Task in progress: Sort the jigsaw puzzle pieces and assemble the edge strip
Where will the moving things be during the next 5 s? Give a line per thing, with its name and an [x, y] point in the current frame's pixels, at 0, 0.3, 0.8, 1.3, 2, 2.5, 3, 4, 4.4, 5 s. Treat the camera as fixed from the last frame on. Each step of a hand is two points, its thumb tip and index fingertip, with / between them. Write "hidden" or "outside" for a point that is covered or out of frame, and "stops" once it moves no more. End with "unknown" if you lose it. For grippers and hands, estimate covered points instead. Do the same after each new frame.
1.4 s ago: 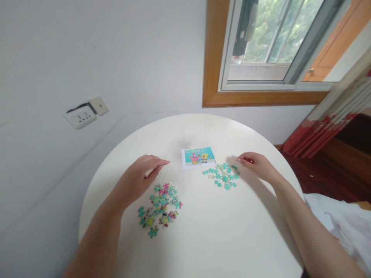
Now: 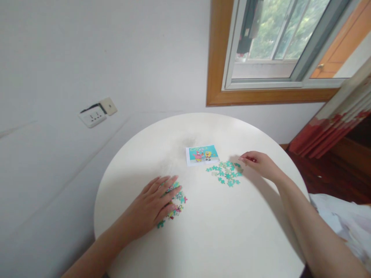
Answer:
teal jigsaw piece: hidden hidden [197, 176] [198, 175] [212, 174] stops
teal jigsaw piece: hidden hidden hidden hidden hidden hidden hidden [195, 181] [208, 173] [206, 174]
left hand: [172, 204]/[182, 190] [185, 199]/[193, 185] [195, 177]/[201, 170] [193, 183]/[200, 175] [195, 176]/[204, 167] [166, 185]/[173, 182] [177, 185]/[175, 185] [191, 196]/[197, 183] [204, 182]/[209, 170] [159, 186]/[177, 181]
right hand: [241, 159]/[240, 162] [241, 159]/[239, 162] [241, 159]/[239, 163] [241, 159]/[240, 163] [241, 161]/[236, 163] [240, 164]/[232, 164] [237, 163]/[232, 164] [237, 165]/[231, 165] [236, 164]/[232, 164] [239, 164]/[232, 163]

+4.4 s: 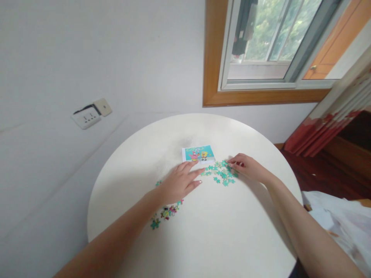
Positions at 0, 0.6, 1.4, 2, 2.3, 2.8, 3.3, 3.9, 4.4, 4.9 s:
left hand: [199, 182]/[204, 171] [154, 187]/[172, 183] [157, 228]/[173, 209] [131, 224]/[149, 204] [132, 224]/[148, 205] [131, 222]/[147, 205] [145, 223]/[161, 203] [143, 229]/[162, 207] [136, 232]/[156, 209] [139, 234]/[161, 216]
right hand: [231, 164]/[227, 164] [234, 164]/[227, 163] [231, 161]/[226, 161] [181, 208]/[168, 199] [177, 209]/[166, 200] [181, 208]/[167, 204] [182, 208]/[166, 204] [183, 212]/[167, 211] [188, 208]/[171, 212] [188, 219]/[169, 220]

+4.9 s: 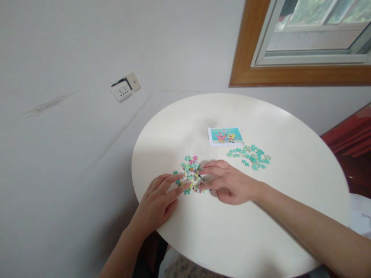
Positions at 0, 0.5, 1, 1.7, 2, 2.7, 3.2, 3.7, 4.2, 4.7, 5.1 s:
left hand: [172, 194]/[191, 183] [164, 188]/[174, 188] [161, 185]/[172, 180] [170, 188]/[182, 177] [179, 190]/[191, 178] [170, 186]/[180, 173] [181, 186]/[188, 170] [181, 186]/[187, 168] [181, 188]/[190, 174] [178, 186]/[185, 169] [163, 183]/[174, 167]
right hand: [215, 190]/[199, 188] [214, 179]/[200, 174] [215, 184]/[203, 187] [212, 183]/[197, 179] [211, 183]/[199, 178] [210, 174]/[200, 168] [208, 178]/[198, 168] [208, 173]/[200, 163] [211, 170]/[201, 160] [206, 172]/[199, 161] [207, 174]/[197, 164]

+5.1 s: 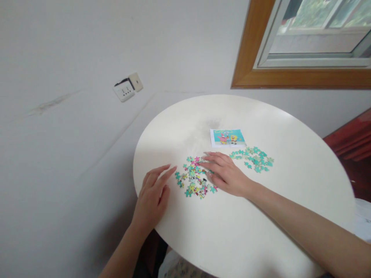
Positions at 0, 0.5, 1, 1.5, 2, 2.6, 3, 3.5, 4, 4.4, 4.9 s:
left hand: [165, 184]/[176, 168] [170, 187]/[184, 171] [177, 184]/[188, 170] [187, 173]/[190, 166] [191, 173]/[191, 171] [193, 173]/[191, 169] [191, 172]/[189, 171] [191, 169]/[190, 173] [187, 159]/[185, 156] [191, 157]/[188, 158] [216, 155]/[210, 157]
right hand: [210, 175]/[199, 165] [210, 176]/[199, 166] [209, 176]/[199, 168] [209, 177]/[198, 168] [209, 177]/[198, 168] [204, 178]/[195, 169] [195, 175]/[193, 170] [196, 173]/[193, 173] [253, 151]/[251, 152] [253, 151]/[254, 153] [251, 154]/[244, 154]

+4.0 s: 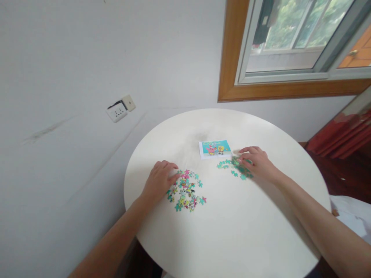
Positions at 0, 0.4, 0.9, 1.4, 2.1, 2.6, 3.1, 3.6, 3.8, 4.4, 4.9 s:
left hand: [178, 173]/[177, 170] [181, 171]/[179, 172] [203, 167]/[199, 170] [220, 167]/[221, 168] [173, 167]/[176, 168] [180, 173]/[182, 173] [187, 184]/[196, 176] [187, 184]/[197, 176] [183, 178]/[192, 172] [171, 173]/[183, 169] [180, 178]/[189, 170]
right hand: [240, 160]/[238, 160] [239, 160]/[241, 162] [235, 164]/[230, 164] [234, 167]/[228, 169] [240, 162]/[236, 161] [247, 156]/[242, 157] stops

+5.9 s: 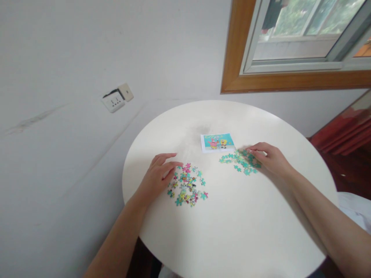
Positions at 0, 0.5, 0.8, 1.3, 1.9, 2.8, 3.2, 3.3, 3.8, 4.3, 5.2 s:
light green jigsaw piece: [199, 174] [199, 174] [199, 174] [199, 174] [207, 163] stops
left hand: [173, 167]/[182, 165] [177, 172]/[186, 169] [184, 177]/[193, 172] [193, 185]/[203, 172] [205, 170]/[205, 167] [189, 163]/[193, 162] [192, 171]/[194, 168] [194, 171]/[197, 168] [196, 172]/[197, 169] [200, 173]/[202, 169] [197, 171]/[199, 168]

